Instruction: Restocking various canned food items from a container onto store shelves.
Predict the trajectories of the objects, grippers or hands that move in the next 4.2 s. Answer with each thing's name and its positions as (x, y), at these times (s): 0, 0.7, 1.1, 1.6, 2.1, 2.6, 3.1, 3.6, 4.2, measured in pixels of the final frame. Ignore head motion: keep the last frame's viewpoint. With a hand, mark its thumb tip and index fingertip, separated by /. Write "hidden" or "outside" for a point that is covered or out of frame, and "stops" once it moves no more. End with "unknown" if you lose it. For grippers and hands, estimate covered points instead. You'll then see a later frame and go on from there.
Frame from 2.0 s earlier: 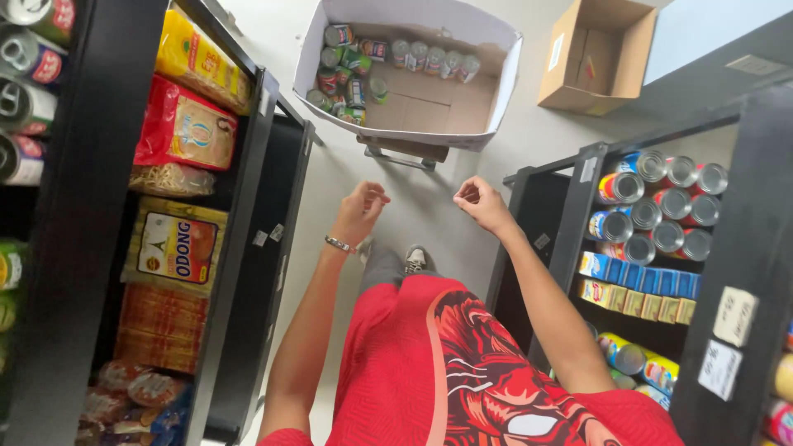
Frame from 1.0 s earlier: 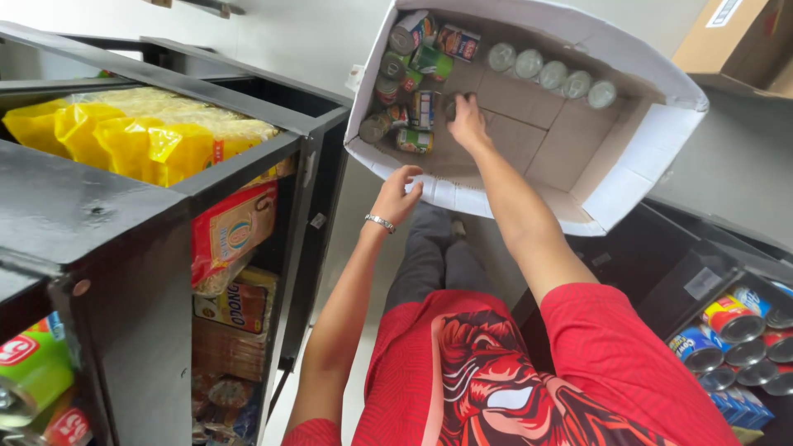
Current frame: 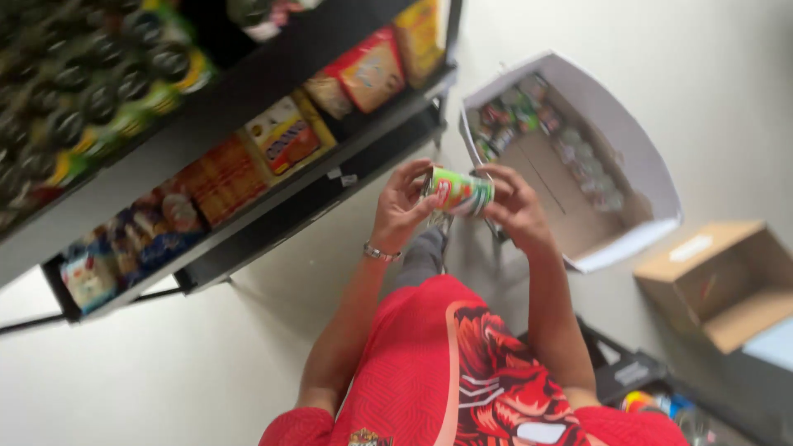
light green can: (461, 191) (294, 165) (354, 33) outside outside outside outside stops
left hand: (437, 197)/(426, 160) (305, 180)/(261, 122) (358, 54)/outside outside outside outside outside (521, 80)/(523, 68) (500, 141)/(504, 137)
right hand: (491, 201)/(485, 166) (298, 194)/(249, 119) (362, 71)/outside outside outside outside outside (534, 144)/(536, 137) (484, 156)/(496, 152)

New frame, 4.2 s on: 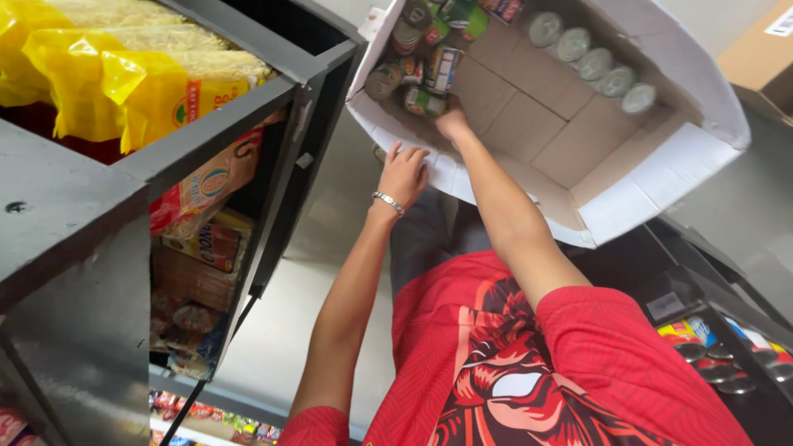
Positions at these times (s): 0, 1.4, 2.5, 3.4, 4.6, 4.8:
green and yellow tuna can: (425, 103) outside outside outside stops
dark-labelled pull-tab can: (442, 68) (442, 68) (442, 68) (442, 68) (432, 109) (416, 173)
left hand: (424, 166)/(428, 152) (257, 437)/outside outside (307, 325)/(260, 318) (407, 183)/(397, 150) (421, 220)/(385, 175)
right hand: (427, 115)/(442, 90) outside outside (299, 304)/(286, 300) (429, 101)/(443, 104) (425, 168)/(425, 165)

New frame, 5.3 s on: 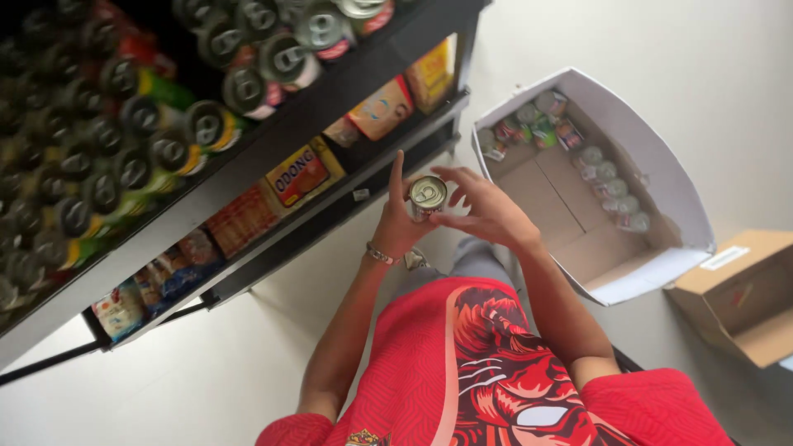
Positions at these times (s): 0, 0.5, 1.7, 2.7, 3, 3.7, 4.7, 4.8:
dark-labelled pull-tab can: (426, 195) (372, 202) outside outside outside stops
green Vinta sardines can: (489, 142) hidden hidden hidden hidden (492, 137) (445, 180) (401, 201)
left hand: (440, 216)/(395, 154) (391, 227)/(315, 179) outside outside (523, 75)/(533, 51) (493, 151)/(494, 140) (448, 202)/(436, 162) (416, 231)/(392, 187)
right hand: (432, 221)/(432, 170) (358, 232)/(360, 179) outside (475, 41)/(474, 11) (528, 136)/(528, 131) (495, 148)/(498, 123) (440, 164)/(439, 152) (384, 207)/(385, 180)

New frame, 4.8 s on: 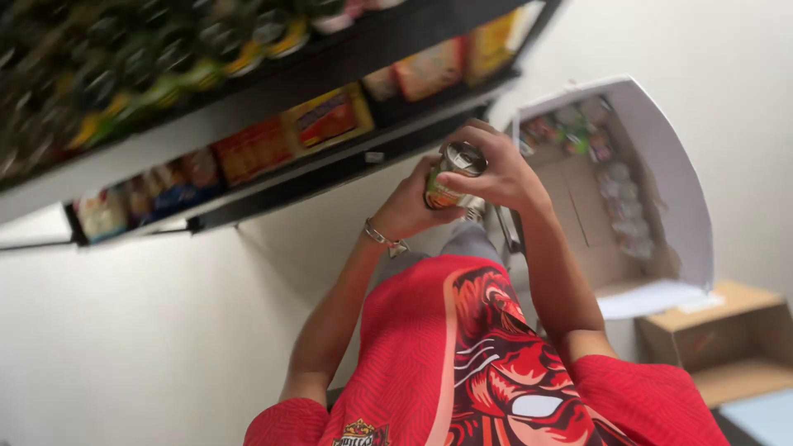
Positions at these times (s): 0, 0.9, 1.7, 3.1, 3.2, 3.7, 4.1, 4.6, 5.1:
green Vinta sardines can: (452, 176) (233, 237) (381, 176) (344, 159) (338, 154) (311, 150) (293, 90) (225, 51) (62, 147)
left hand: (461, 212)/(446, 159) (265, 271)/(248, 247) (400, 217)/(380, 187) (385, 197)/(335, 177) (381, 195)/(327, 177) (354, 185)/(295, 150) (320, 142)/(259, 96) (214, 148)/(180, 132) (50, 235)/(35, 229)
right hand: (442, 178)/(447, 148) (188, 198)/(207, 205) (370, 179)/(377, 133) (393, 136)/(334, 97) (393, 127)/(332, 101) (305, 188)/(281, 101) (288, 135)/(262, 43) (234, 77)/outside (70, 158)/(14, 99)

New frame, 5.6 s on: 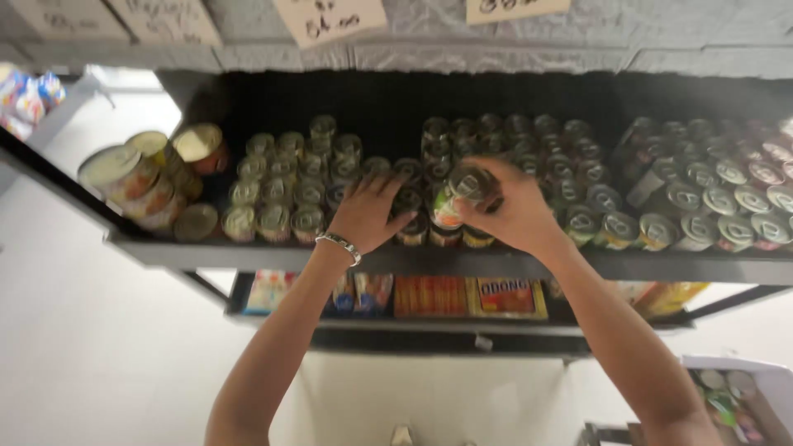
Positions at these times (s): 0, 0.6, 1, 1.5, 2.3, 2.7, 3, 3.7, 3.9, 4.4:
green Vinta sardines can: (461, 198) (401, 126) (406, 146) stops
blue and red can: (739, 423) (739, 423) (739, 423) (739, 423) (739, 423) (739, 423) (739, 423) (739, 423) (739, 423) (756, 420)
left hand: (408, 208)/(398, 170) (411, 201)/(406, 165) (410, 203)/(405, 168) (402, 235)/(372, 191) outside/(787, 362) outside outside outside outside (757, 423)/(753, 414)
right hand: (464, 200)/(468, 156) (394, 125)/(391, 93) (396, 152)/(395, 129) (411, 161)/(417, 130) (700, 233)/(714, 202) outside outside (782, 444)/(771, 445) (760, 438)/(773, 436) (754, 440)/(766, 427)

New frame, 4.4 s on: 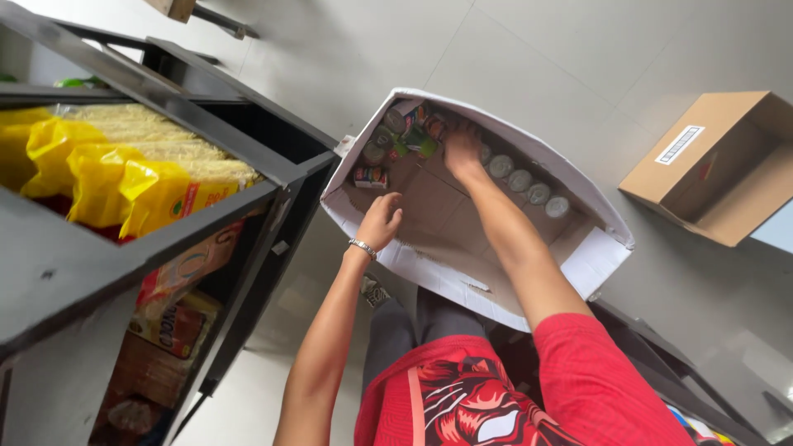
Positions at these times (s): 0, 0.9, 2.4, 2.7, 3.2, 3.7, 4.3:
blue and red can: (440, 128) outside outside outside outside outside hidden
left hand: (401, 211)/(399, 195) outside outside outside outside outside (292, 371)/(288, 341)
right hand: (451, 147)/(452, 120) outside outside outside outside outside (331, 334)/(331, 325)

